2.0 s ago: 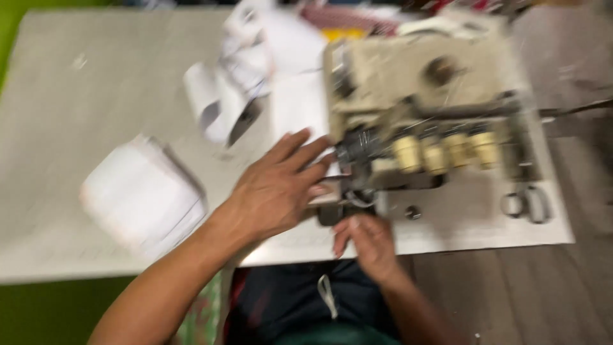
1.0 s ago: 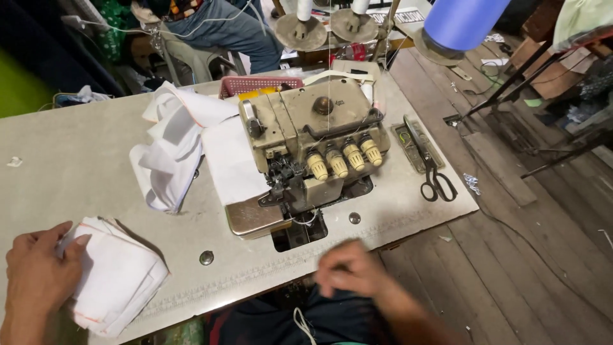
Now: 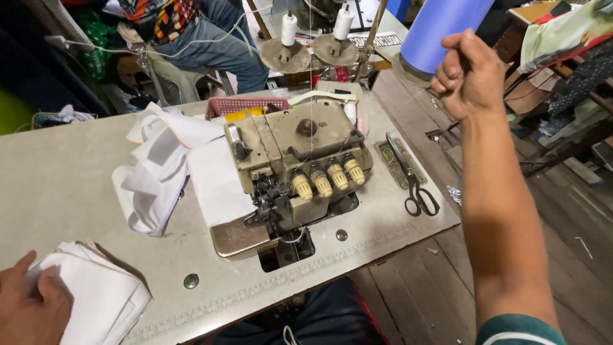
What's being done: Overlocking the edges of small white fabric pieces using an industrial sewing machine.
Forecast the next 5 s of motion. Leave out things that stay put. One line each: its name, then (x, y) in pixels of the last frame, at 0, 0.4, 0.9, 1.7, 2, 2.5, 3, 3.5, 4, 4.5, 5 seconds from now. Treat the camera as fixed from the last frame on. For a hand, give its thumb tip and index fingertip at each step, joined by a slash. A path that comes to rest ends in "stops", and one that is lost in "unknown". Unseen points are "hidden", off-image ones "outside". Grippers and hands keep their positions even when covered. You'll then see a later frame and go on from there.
white fabric piece with orange edge: (96, 292) (96, 292) (75, 290) (265, 287) (265, 273) (267, 268) (269, 264) (261, 250) (243, 226) (235, 201) (228, 182)
left hand: (44, 271)/(28, 253) (49, 269)/(20, 254) (38, 254)/(33, 235) (268, 277)/(273, 255) (265, 262)/(270, 241) (260, 255)/(270, 239) (251, 254)/(267, 230) (266, 241)/(262, 216) (273, 269)/(275, 247) (258, 245)/(266, 220) (253, 216)/(258, 209)
right hand: (467, 30)/(445, 44) (464, 48)/(470, 33) (428, 247)/(412, 238) (273, 301)/(272, 325) (277, 298)/(274, 327) (284, 296)/(280, 329) (290, 296)/(285, 337) (282, 280)/(281, 321) (276, 256)/(274, 296) (280, 254)/(266, 278) (293, 263)/(278, 280)

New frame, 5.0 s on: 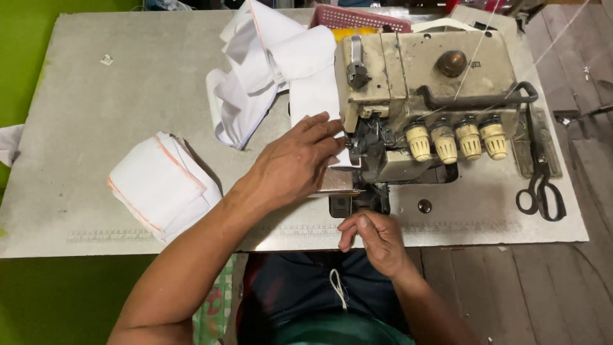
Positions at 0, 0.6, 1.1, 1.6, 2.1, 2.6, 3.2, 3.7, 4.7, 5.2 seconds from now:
white fabric piece with orange edge: (318, 110) (307, 69) stops
white fabric piece with orange edge: (158, 184) (158, 184) (169, 189) (149, 180) (323, 229) (333, 222) (335, 218) (333, 186) (324, 120) (316, 124)
left hand: (335, 156)/(341, 150) (162, 149)/(147, 122) (159, 162)/(149, 144) (134, 151)/(131, 130) (327, 200)/(352, 178) (325, 215)/(349, 192) (335, 209)/(353, 187) (334, 191)/(340, 176) (333, 137)/(334, 116) (174, 174)/(155, 141)
right hand: (360, 218)/(339, 227) (361, 222)/(344, 230) (346, 222)/(333, 229) (342, 230)/(326, 234) (338, 243)/(341, 258) (348, 254)/(332, 268) (359, 255)/(339, 288) (352, 218)/(331, 255) (372, 217)/(347, 223) (359, 221)/(340, 229)

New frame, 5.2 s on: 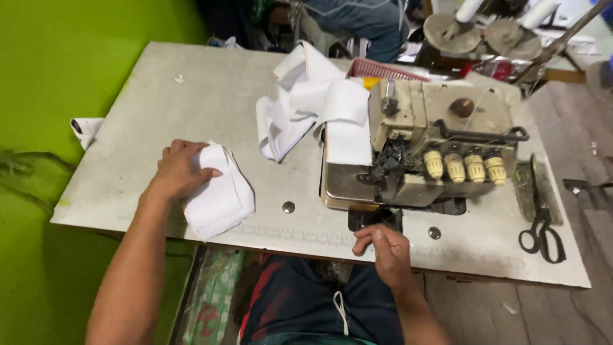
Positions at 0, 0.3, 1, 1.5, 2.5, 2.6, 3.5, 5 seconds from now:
white fabric piece: (215, 192) (211, 186) (257, 205) (349, 245) (357, 231) (357, 232) (361, 232) (365, 230)
left hand: (218, 173)/(207, 145) (216, 156)/(211, 145) (273, 193)/(282, 189) (365, 215)/(372, 215) (345, 205)/(370, 194) (345, 209)/(370, 197) (345, 210)/(371, 198) (346, 207)/(375, 197)
right hand: (375, 231)/(357, 239) (377, 232)/(358, 241) (368, 235)/(352, 246) (357, 264)/(354, 267) (360, 243)/(359, 264) (360, 245)/(362, 267) (359, 250)/(363, 269) (365, 251)/(358, 275)

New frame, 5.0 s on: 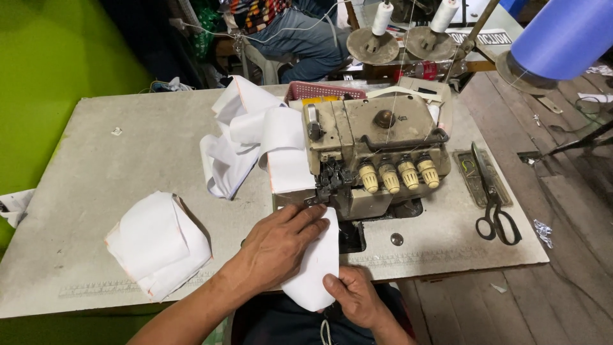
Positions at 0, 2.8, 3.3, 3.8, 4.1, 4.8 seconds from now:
white fabric piece: (314, 259) (312, 233) (318, 234) (323, 234) (326, 234) (312, 241)
left hand: (299, 236)/(325, 219) (310, 241)/(319, 219) unknown
right hand: (325, 277)/(326, 301) (511, 334)/(449, 291) outside outside outside (333, 261)/(332, 244)

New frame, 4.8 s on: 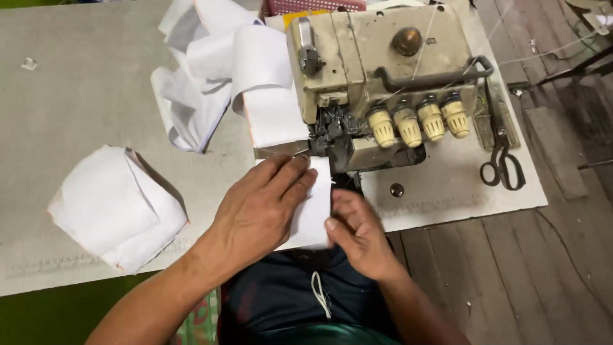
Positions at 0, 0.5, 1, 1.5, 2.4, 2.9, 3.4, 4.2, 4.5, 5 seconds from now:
white fabric piece: (306, 203) (308, 213) (314, 223) (312, 207) (300, 212) (306, 209) (310, 202) (286, 179) (286, 177) (276, 133)
left hand: (298, 189)/(313, 168) (303, 192)/(311, 168) (297, 200)/(322, 175) (287, 195)/(314, 166) (283, 191)/(308, 166) (291, 186)/(310, 166) (303, 184)/(308, 158) (295, 227)/(311, 198) (306, 225)/(309, 193) (303, 184)/(303, 154)
right hand: (329, 220)/(328, 201) (323, 231)/(322, 238) (324, 218)/(319, 165) (327, 229)/(345, 174) (322, 248)/(321, 284) (327, 247)/(325, 282) (325, 232)/(326, 272) (322, 230)/(311, 256) (322, 229)/(312, 256) (338, 208)/(329, 227)

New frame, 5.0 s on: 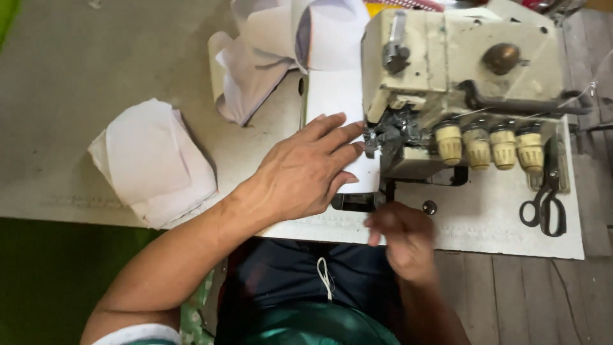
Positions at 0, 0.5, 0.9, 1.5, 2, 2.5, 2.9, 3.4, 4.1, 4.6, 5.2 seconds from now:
white fabric piece: (340, 120) (343, 94) (340, 81) stops
white fabric piece: (148, 158) (148, 158) (148, 158) (149, 165) (223, 194) (340, 220) (349, 211) (349, 211) (350, 208) (352, 199) (341, 154)
left hand: (355, 177)/(362, 147) (360, 150)/(369, 120) (287, 69)/(300, 52) (168, 137)/(144, 88) (244, 184)/(238, 130) (342, 201)/(361, 177) (342, 189)/(368, 167) (337, 190)/(365, 169) (341, 184)/(366, 165) (349, 174)/(363, 152) (362, 213)/(365, 178)
right hand: (384, 209)/(366, 225) (370, 195)/(374, 163) (374, 219)/(369, 205) (356, 216)/(348, 207) (358, 261)/(357, 208) (348, 243)/(348, 259) (361, 245)/(343, 263) (360, 247)/(342, 268) (361, 249)/(342, 274) (365, 242)/(347, 272) (366, 206)/(347, 229)

